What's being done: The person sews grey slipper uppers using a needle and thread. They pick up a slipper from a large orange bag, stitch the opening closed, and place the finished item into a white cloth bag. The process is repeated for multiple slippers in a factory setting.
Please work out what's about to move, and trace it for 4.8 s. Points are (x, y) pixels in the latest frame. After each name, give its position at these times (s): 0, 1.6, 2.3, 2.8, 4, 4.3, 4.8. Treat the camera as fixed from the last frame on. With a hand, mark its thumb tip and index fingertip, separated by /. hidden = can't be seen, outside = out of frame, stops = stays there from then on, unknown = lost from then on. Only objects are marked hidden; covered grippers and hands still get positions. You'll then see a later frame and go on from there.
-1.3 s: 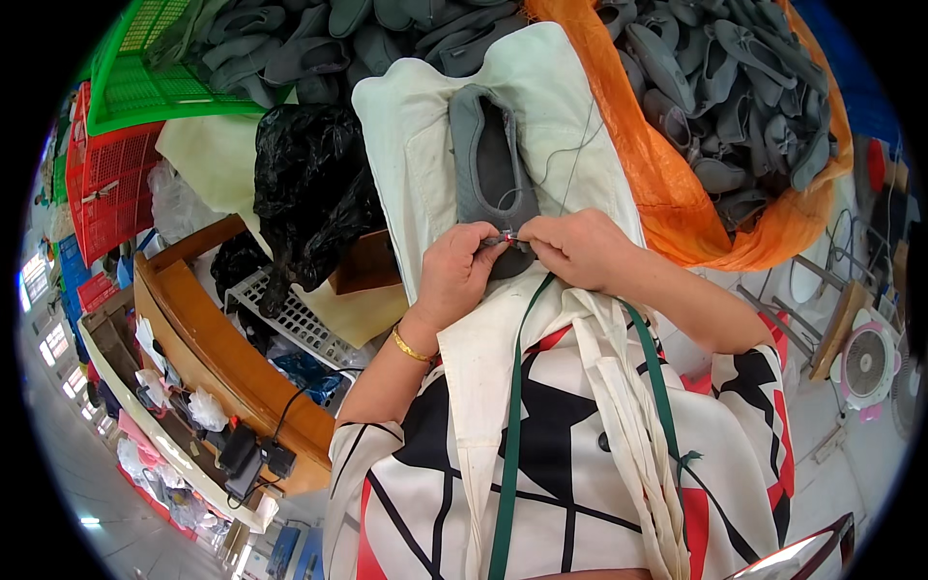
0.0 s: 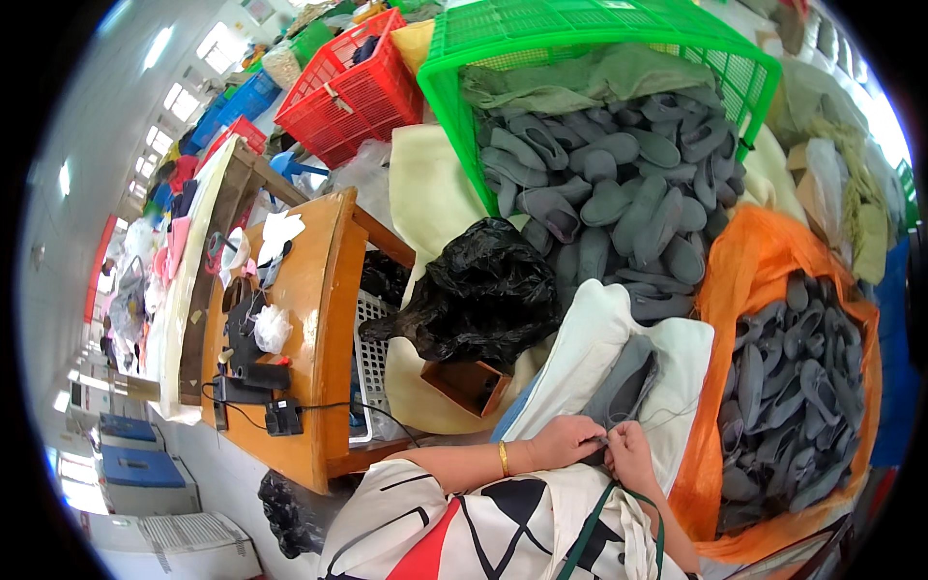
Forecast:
sewing needle with thread: (606, 436) hidden hidden hidden (628, 403) (636, 389) (643, 372)
left hand: (598, 446)/(600, 439) (607, 443)/(611, 436) (610, 442)/(615, 433) (600, 443)/(605, 436) (596, 441)/(598, 435) (597, 440)/(595, 436) (593, 437)/(575, 435)
right hand: (612, 433)/(612, 437) (842, 364)/(829, 380) (768, 388)/(767, 383) (623, 434)/(628, 431) (620, 420)/(631, 427) (628, 398)/(637, 412) (636, 383)/(643, 393)

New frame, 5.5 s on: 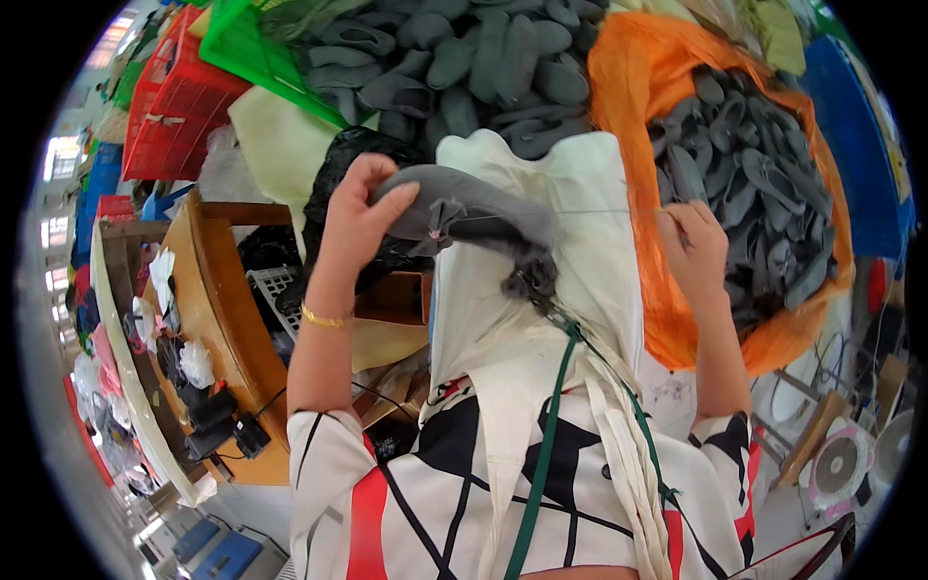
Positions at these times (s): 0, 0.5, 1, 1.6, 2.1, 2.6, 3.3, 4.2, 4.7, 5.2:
grey slipper with bow: (464, 212) (479, 247) (483, 243) (484, 248) (486, 242) (487, 251) (491, 254) (491, 256) (487, 262) (486, 262)
sewing needle with thread: (655, 209) (584, 205) (501, 213) (487, 230) (502, 246) (509, 206) (533, 238) (531, 250) (483, 231) (482, 227)
left hand: (416, 193)/(404, 184) (461, 175)/(452, 176) (474, 235)/(468, 222) (481, 243)/(475, 238) (472, 204)/(473, 225) (476, 200)/(473, 218) (472, 203)/(468, 214) (479, 206)/(460, 211) (469, 212)/(464, 220) (469, 213)/(462, 221)
right hand: (660, 217)/(664, 217) (589, 222)/(592, 209) (493, 237)/(492, 219) (493, 237)/(493, 223) (508, 253)/(520, 249) (553, 164)/(552, 194) (583, 210)/(576, 234) (546, 248)/(539, 246) (495, 241)/(494, 245) (493, 237)/(493, 234)

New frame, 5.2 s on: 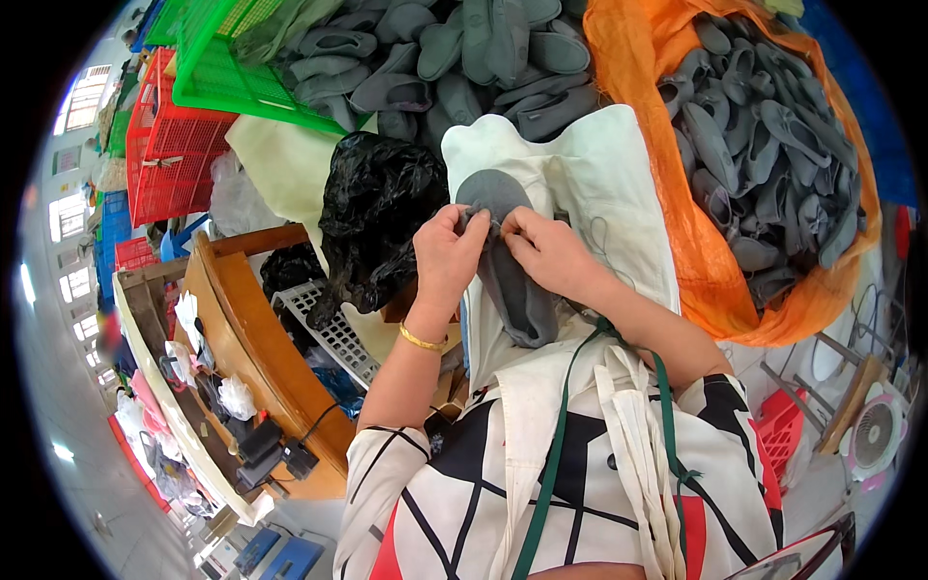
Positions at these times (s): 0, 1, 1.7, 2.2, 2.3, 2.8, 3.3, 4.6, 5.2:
sewing needle with thread: (499, 229) (497, 224) (494, 216) (497, 161) (509, 145) (528, 192) (851, 246) (549, 203) (539, 210)
left hand: (482, 215)/(477, 224) (483, 212)/(482, 224) (483, 210)/(484, 221) (491, 212)/(486, 226) (490, 211)/(482, 225) (466, 201)/(470, 226) (471, 199)/(473, 222) (472, 198)/(472, 215) (495, 230)/(498, 198)
right hand: (511, 238)/(512, 234) (514, 230)/(514, 227) (502, 218)/(505, 205) (499, 165)/(502, 175) (513, 149)/(511, 163) (542, 168)/(539, 184) (864, 241)/(860, 237) (584, 171)/(582, 195) (575, 178)/(571, 208)

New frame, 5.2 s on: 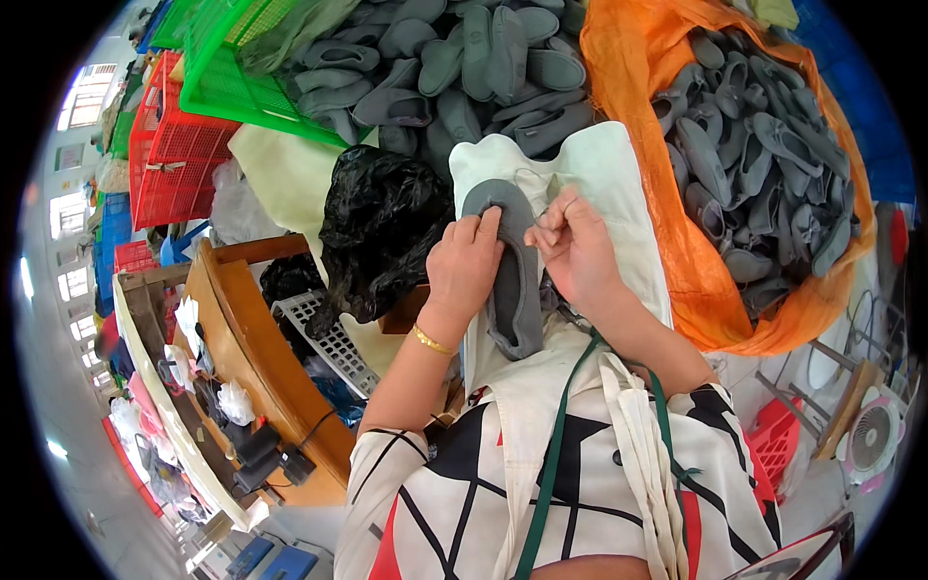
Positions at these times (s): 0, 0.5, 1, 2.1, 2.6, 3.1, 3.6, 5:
grey slipper with bow: (510, 270) (512, 302) (545, 310) (542, 323) (543, 321) (554, 310) (547, 311) (548, 317)
sewing needle with thread: (535, 222) (592, 238) (655, 260) (574, 264) (559, 263) (784, 281) (785, 279) (575, 273)
left hand: (493, 242)/(496, 211) (506, 244)/(521, 222) (553, 270)/(564, 243) (560, 277)/(550, 281) (555, 261)/(552, 269) (546, 254)/(545, 262) (563, 267)/(560, 258) (556, 268)/(554, 275)
right hand: (569, 192)/(565, 221) (548, 292)/(547, 313) (640, 283)/(651, 275) (590, 274)/(590, 269) (578, 264)/(577, 259) (799, 290)/(794, 291) (804, 288)/(798, 290) (591, 286)/(592, 277)

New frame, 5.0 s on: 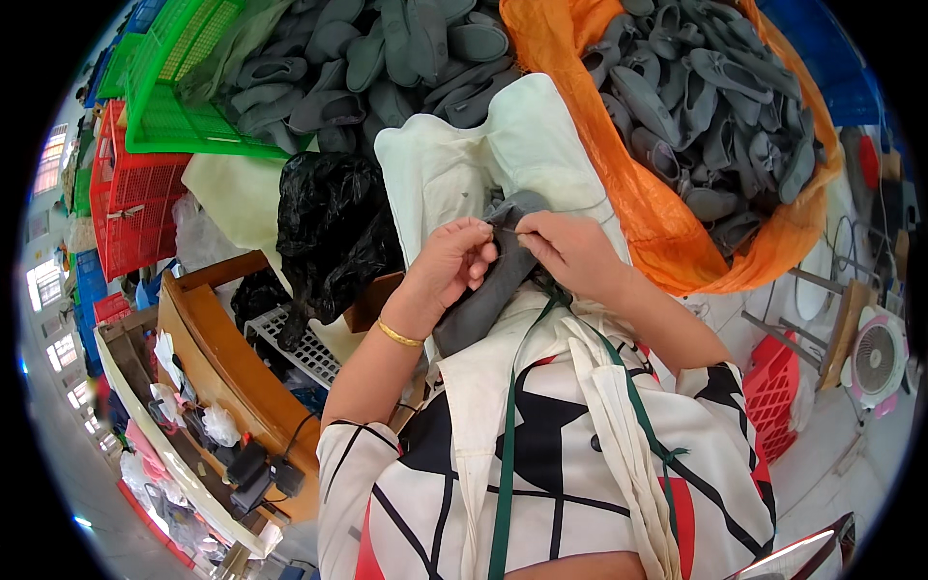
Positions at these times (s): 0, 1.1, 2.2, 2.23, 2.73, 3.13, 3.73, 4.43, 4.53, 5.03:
sewing needle with thread: (508, 231) (783, 183) hidden hidden (550, 210) (497, 211) (512, 220) (509, 223) (509, 222) (551, 235)
small metal pliers: (542, 279) (542, 279) (542, 279) (542, 279) (542, 279) (544, 283) (539, 227) (530, 223) (531, 223) (545, 239)
left hand: (488, 231)/(488, 238) (501, 237)/(500, 231) (505, 226)/(499, 229) (504, 225)/(499, 227) (493, 214)/(490, 218) (497, 212)/(499, 215) (500, 213)/(502, 217) (499, 215)/(503, 218) (499, 215)/(504, 217) (516, 245)/(515, 242)
right hand: (527, 242)/(526, 232) (804, 198)/(796, 202) (904, 241)/(901, 241) (905, 238)/(901, 237) (566, 227)/(568, 224) (543, 273)/(566, 255) (531, 245)/(548, 226) (524, 230)/(543, 223) (525, 231)/(544, 223) (557, 241)/(563, 233)

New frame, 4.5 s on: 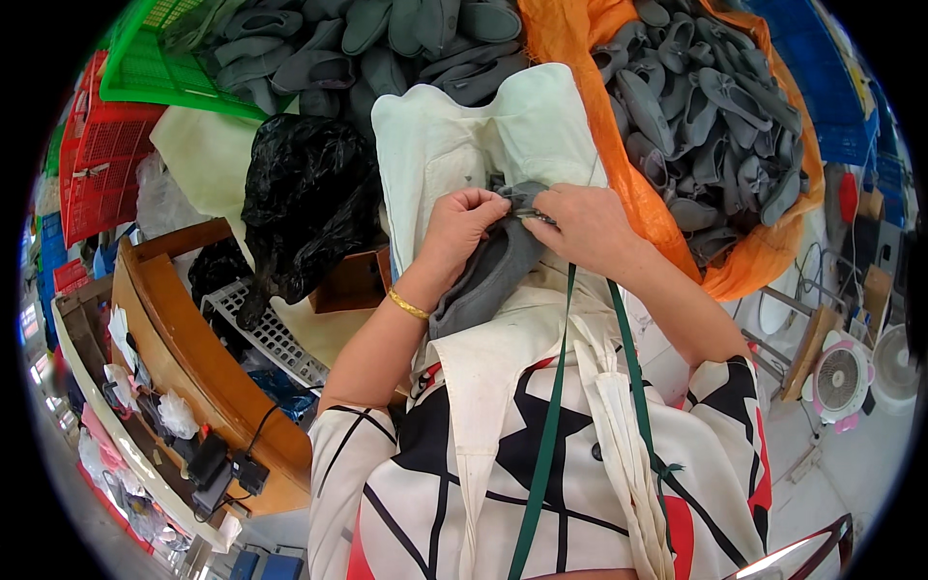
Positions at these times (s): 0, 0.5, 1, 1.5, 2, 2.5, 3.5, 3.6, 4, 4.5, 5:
grey slipper with bow: (490, 264) (494, 271) (489, 265) (490, 262) (488, 270) (501, 252) (466, 267) (464, 270) (474, 274) (479, 274) (508, 257)
sewing needle with thread: (515, 212) (556, 231) (670, 172) (782, 276) hidden hidden hidden hidden hidden hidden hidden
small metal pliers: (534, 215) (544, 233) (553, 249) (553, 249) (553, 249) hidden hidden hidden hidden hidden hidden
left hand: (504, 202)/(507, 206) (519, 237)/(516, 232) (500, 232)/(494, 231) (489, 251)/(481, 250) (498, 251)/(480, 250) (490, 286)/(490, 276) (524, 281)/(519, 268) (524, 278)/(513, 273) (526, 280)/(505, 286) (516, 268)/(514, 276) (518, 272)/(518, 266)
right hand: (532, 223)/(550, 217) (562, 237)/(567, 229) (670, 195)/(664, 197) (786, 276)/(785, 272) (774, 275)/(777, 277) (549, 211)/(541, 207) (528, 253)/(533, 231) (521, 262)/(528, 242) (537, 254)/(534, 245) (537, 270)/(533, 240) (548, 265)/(546, 250)

